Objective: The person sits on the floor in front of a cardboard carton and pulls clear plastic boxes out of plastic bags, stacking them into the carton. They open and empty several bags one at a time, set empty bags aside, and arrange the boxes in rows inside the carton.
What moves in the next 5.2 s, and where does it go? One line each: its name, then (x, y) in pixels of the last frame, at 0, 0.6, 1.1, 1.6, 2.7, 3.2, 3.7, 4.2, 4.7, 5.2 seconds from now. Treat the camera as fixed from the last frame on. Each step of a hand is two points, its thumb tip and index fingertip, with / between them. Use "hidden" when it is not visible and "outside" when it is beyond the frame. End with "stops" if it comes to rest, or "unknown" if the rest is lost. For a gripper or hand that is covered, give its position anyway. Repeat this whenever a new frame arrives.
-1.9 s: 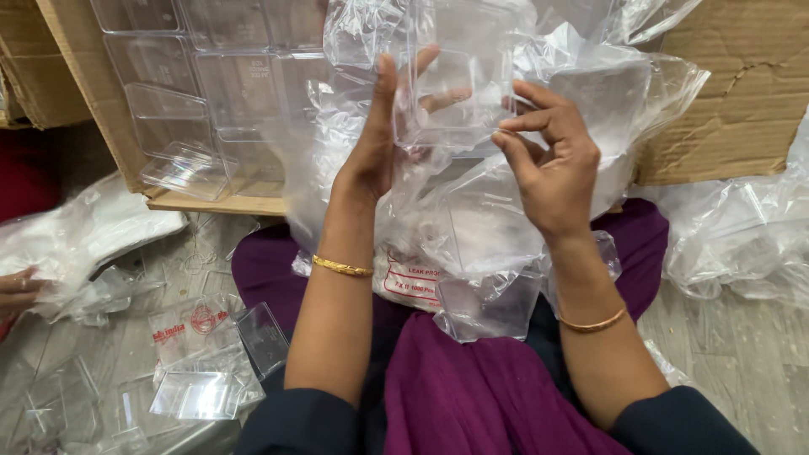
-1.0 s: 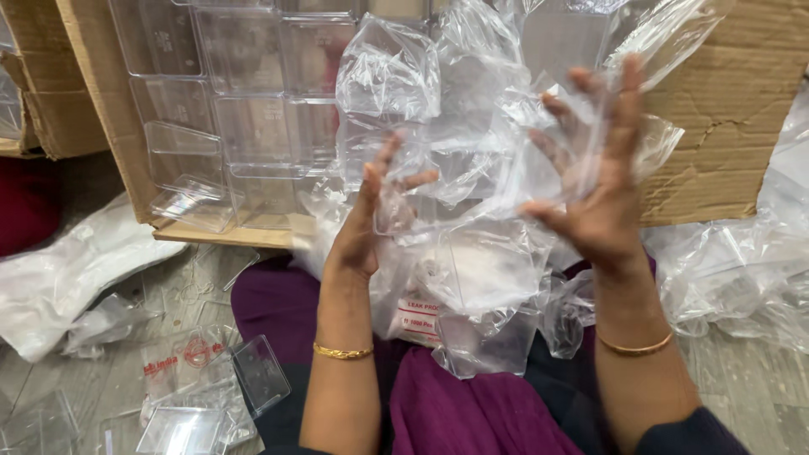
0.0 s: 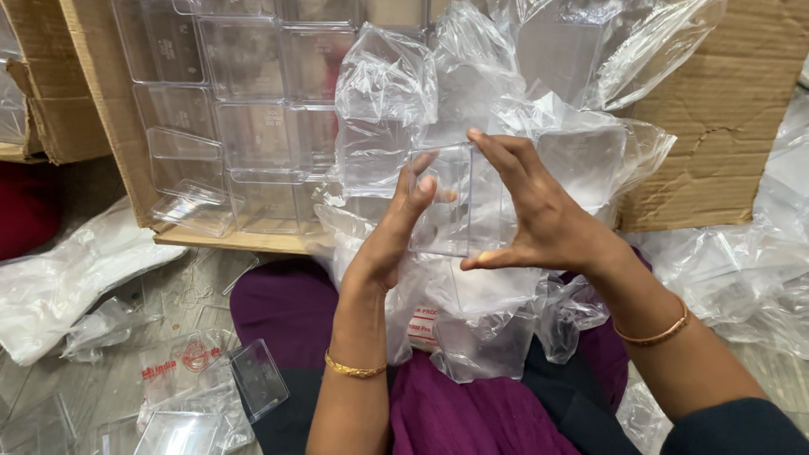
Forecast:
clear plastic box: (458, 202) (466, 190) (489, 169) (480, 102) (480, 102) (480, 102) (480, 100) (445, 233) (484, 160) (482, 159)
thin clear plastic bag: (367, 265) (353, 279) (379, 271) (408, 246) (482, 225) (485, 161) (478, 137) (446, 198) (493, 135) (482, 153)
left hand: (425, 183)/(431, 157) (475, 213)/(403, 166) (453, 213)/(427, 159) (403, 115)/(450, 121) (420, 117)/(406, 139) (437, 76)/(446, 76) (424, 49)/(422, 53) (480, 40)/(463, 66) outside/(463, 7) (447, 39)/(454, 22)
right hand: (467, 274)/(477, 136) (465, 253)/(497, 128) (509, 178)/(506, 119) (483, 138)/(502, 73) (594, 150)/(575, 163) (548, 72)/(538, 60) (535, 44)/(532, 53) (460, 157)/(430, 188) (517, 105)/(523, 110) (458, 64)/(449, 47)

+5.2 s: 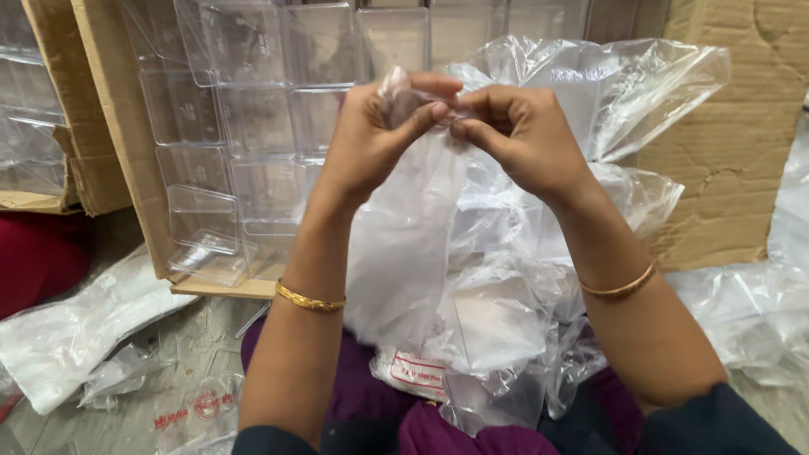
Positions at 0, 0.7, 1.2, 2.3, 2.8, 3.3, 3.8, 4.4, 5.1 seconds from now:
clear plastic box: hidden (568, 6) (568, 6) (531, 188) (479, 256) (494, 179) stops
thin clear plastic bag: (404, 234) (485, 166) (558, 72) (525, 177) (473, 228) (493, 166) stops
thin clear plastic bag: hidden hidden hidden hidden hidden (397, 182) (421, 187) (413, 189) (440, 203)
left hand: (444, 106)/(451, 88) (445, 64)/(425, 88) outside (463, 121)/(472, 126) (456, 64)/(449, 70) (395, 7)/(450, 38) (424, 49)/(438, 38) (449, 83)/(438, 83) (402, 91)/(397, 127)
right hand: (457, 122)/(449, 106) (626, 74)/(612, 80) outside (582, 107)/(563, 112) (506, 131)/(484, 140) (511, 81)/(509, 59) (481, 67)/(478, 69) (455, 87)/(462, 89) (511, 132)/(511, 120)

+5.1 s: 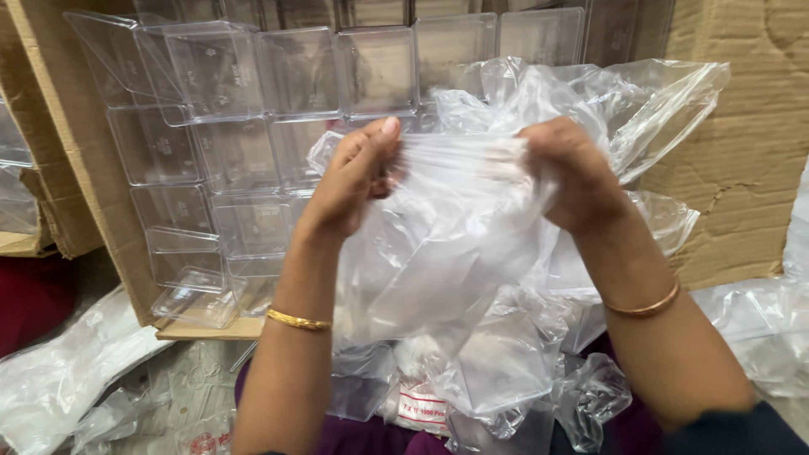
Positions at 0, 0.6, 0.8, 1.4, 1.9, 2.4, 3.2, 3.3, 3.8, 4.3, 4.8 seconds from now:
clear plastic box: (455, 53) (455, 53) (455, 53) (418, 81) (375, 208) (391, 265) stops
thin clear plastic bag: (436, 234) (436, 112) (454, 98) (409, 105) (377, 191) (390, 241) stops
thin clear plastic bag: hidden hidden hidden hidden hidden (346, 160) (371, 148) (377, 141) (404, 89) (394, 96) (398, 127)
left hand: (390, 120)/(386, 157) (399, 49)/(417, 19) (414, 34)/(419, 22) (355, 59)/(358, 62) (379, 53)/(371, 34) (311, 22)/outside (366, 65)/(373, 68) (361, 68)/(369, 85) (361, 59)/(349, 76) (334, 47)/(344, 38) (355, 104)/(358, 94)
right hand: (509, 159)/(509, 146) (498, 50)/(500, 7) (533, 44)/(519, 24) (447, 51)/(435, 57) (372, 156)/(355, 156) (373, 102)/(367, 53) (400, 47)/(395, 52) (412, 37)/(405, 46) (463, 6)/(451, 4) (442, 13)/(434, 17) (435, 56)/(427, 66)

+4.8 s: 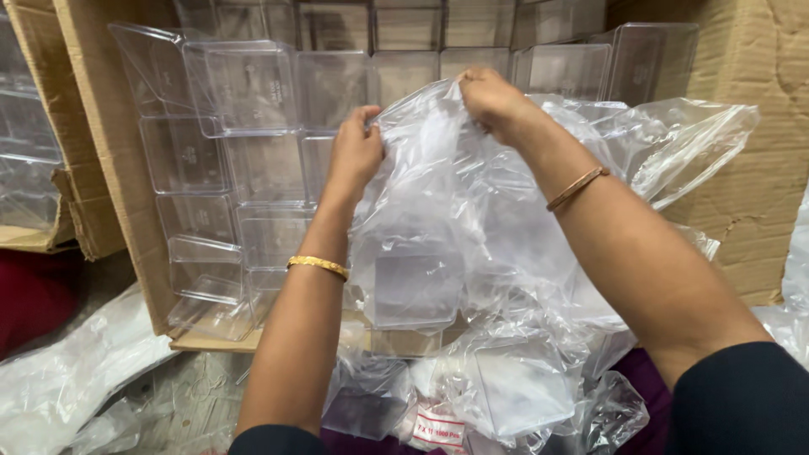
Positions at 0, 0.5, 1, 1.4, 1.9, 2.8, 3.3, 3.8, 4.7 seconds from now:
clear plastic box: (411, 139) (420, 128) (444, 98) (412, 297) (451, 257) (461, 258) (439, 246) (470, 253) outside
thin clear plastic bag: (417, 145) (420, 127) (445, 103) (426, 270) (461, 252) (472, 243) (445, 228) (479, 236) outside
clear box in plastic bag: (607, 145) (607, 145) (607, 145) (607, 145) (607, 145) (595, 157) (598, 156) (584, 151) hidden
left hand: (376, 122)/(379, 112) (371, 96)/(372, 88) (368, 51)/(375, 78) (404, 101)/(408, 119) (424, 178)/(409, 178) (446, 173)/(453, 167) (385, 146)/(391, 136) (445, 148)/(449, 139) outside
right hand: (457, 79)/(449, 88) (455, 69)/(447, 80) (492, 37)/(468, 49) (505, 154)/(476, 179) (559, 203)/(549, 209) (603, 146)/(625, 116) (665, 222)/(665, 167) (646, 229)/(670, 179) outside

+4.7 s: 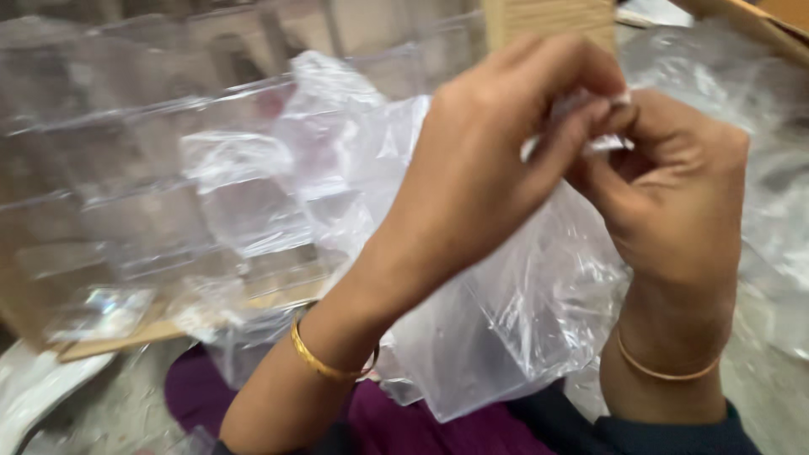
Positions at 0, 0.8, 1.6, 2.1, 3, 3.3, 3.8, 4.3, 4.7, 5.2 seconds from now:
clear plastic box: (335, 164) (335, 164) (335, 164) (335, 164) (335, 164) (335, 164) (335, 164) (335, 164) (342, 159) (281, 255)
clear plastic box: (487, 335) (674, 299) (653, 289) (653, 289) hidden hidden hidden hidden hidden hidden
thin clear plastic bag: (331, 133) (331, 133) (331, 133) (331, 133) (331, 133) (331, 133) (331, 133) (331, 133) (349, 124) (321, 179)
thin clear plastic bag: (506, 310) (688, 289) (664, 280) (664, 280) hidden hidden hidden hidden hidden hidden
clear box in plastic bag: (398, 295) (398, 295) (398, 295) (398, 295) (388, 304) (361, 315) (377, 322) (372, 319) (369, 315) (375, 325)
clear box in plastic bag: (253, 348) (253, 348) (253, 348) (253, 348) (253, 348) (238, 358) (268, 372) (319, 340) (316, 336) (355, 309)
left hand: (597, 114)/(599, 86) (451, 241)/(459, 213) (450, 223)/(450, 189) (358, 222)/(363, 206) (248, 286)/(224, 269) (318, 279)/(315, 272) (344, 267)/(337, 244) (332, 215)/(326, 202) (357, 124)/(355, 90) (399, 243)/(397, 229)
right hand: (558, 146)/(570, 142) (727, 253)/(738, 258) (677, 246)/(697, 221) (475, 275)/(470, 264) (426, 258)/(413, 234) (407, 273)/(394, 263) (387, 283)/(383, 272) (394, 283)/(389, 273) (406, 279)/(398, 267) (407, 232)/(404, 215)

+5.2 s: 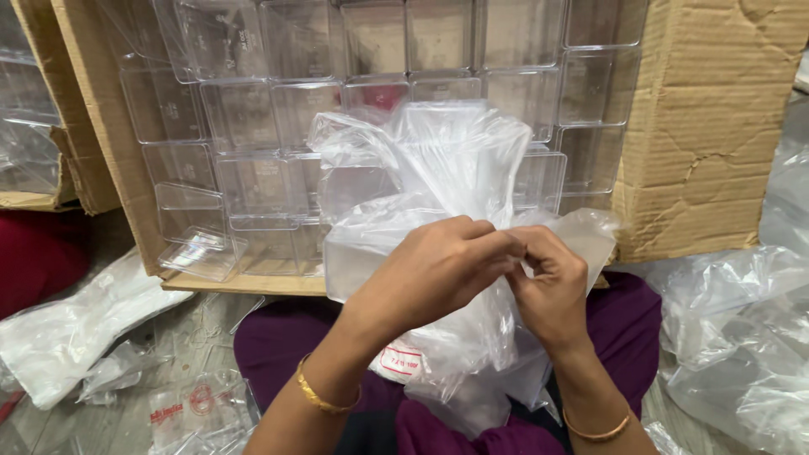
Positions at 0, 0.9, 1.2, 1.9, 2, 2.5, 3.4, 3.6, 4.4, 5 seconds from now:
clear plastic box: (386, 246) (589, 337) (574, 340) hidden hidden hidden hidden hidden hidden hidden
clear plastic box: (356, 192) (394, 178) (401, 180) (434, 237) (434, 271) (488, 271) (640, 253) (647, 254) (537, 267) (729, 315)
thin clear plastic bag: (442, 183) (617, 305) (603, 309) hidden hidden hidden hidden hidden hidden hidden
thin clear plastic bag: (354, 164) (407, 179) (421, 187) (455, 233) (455, 259) (501, 265) (668, 261) (675, 263) (557, 265) (749, 319)
clear box in plastic bag: (436, 317) (517, 289) (492, 304) hidden hidden hidden hidden hidden hidden hidden
left hand: (500, 264)/(501, 250) (480, 168)/(509, 136) (480, 145)/(480, 142) (610, 292)/(616, 281) (617, 313)/(630, 299) (667, 363)/(687, 339) (439, 321)/(449, 296) (415, 273)/(433, 267) (674, 318)/(682, 300) outside
right hand: (499, 253)/(502, 235) (698, 294)/(701, 290) (659, 295)/(668, 282) (622, 310)/(624, 289) (621, 313)/(639, 289) (649, 314)/(652, 292) outside outside (702, 341)/(710, 325) outside

